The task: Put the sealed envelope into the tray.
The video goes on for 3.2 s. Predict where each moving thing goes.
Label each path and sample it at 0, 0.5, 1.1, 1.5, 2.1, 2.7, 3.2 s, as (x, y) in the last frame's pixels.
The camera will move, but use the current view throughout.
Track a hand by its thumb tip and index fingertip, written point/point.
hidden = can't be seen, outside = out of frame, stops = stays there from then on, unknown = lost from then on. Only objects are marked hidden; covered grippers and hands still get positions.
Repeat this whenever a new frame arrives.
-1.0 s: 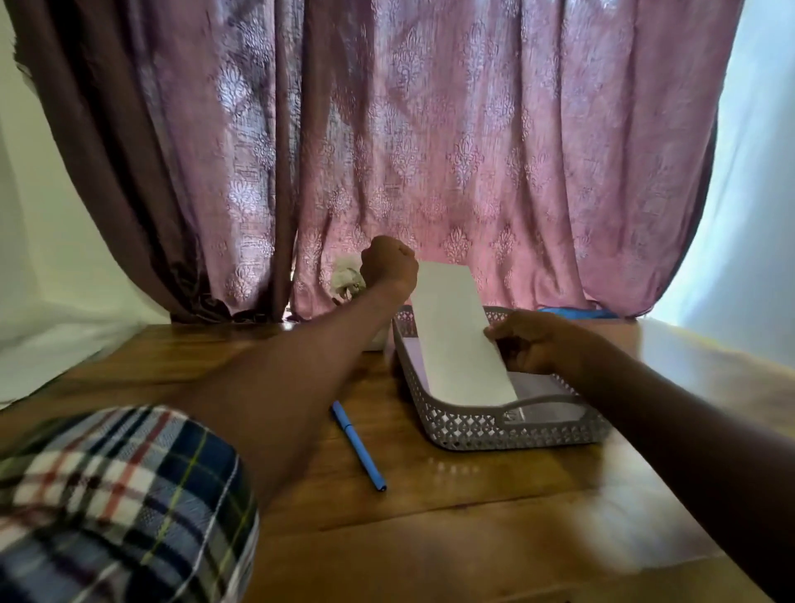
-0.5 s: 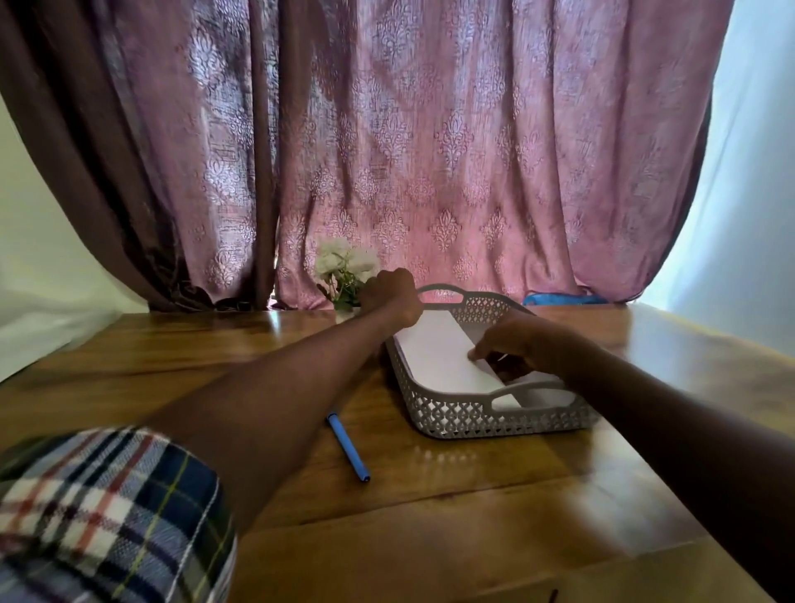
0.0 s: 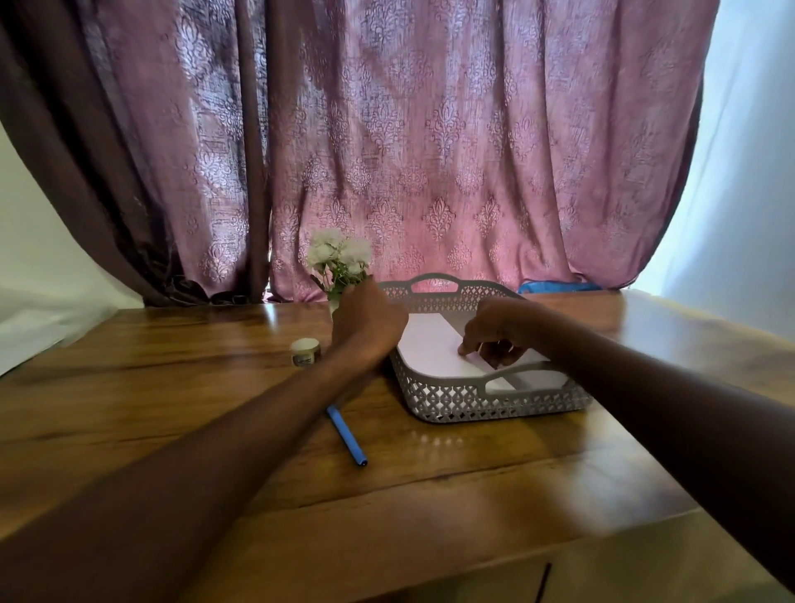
small tape roll: (306, 352) (306, 352) (298, 355) (299, 349) (243, 349) stops
blue pen: (345, 434) (345, 434) (345, 434) (345, 434) (345, 434) (341, 424) (306, 353)
left hand: (388, 308)/(385, 315) (384, 306)/(387, 312) (176, 340)/(165, 362) (152, 363)/(147, 371) (148, 362)/(147, 369) (169, 370)/(167, 378) (154, 351)/(156, 360)
right hand: (466, 352)/(478, 350) (467, 334)/(476, 336) (293, 355)/(308, 326) (290, 355)/(283, 334) (259, 350)/(281, 344) (321, 401)/(337, 400) (292, 342)/(315, 341)

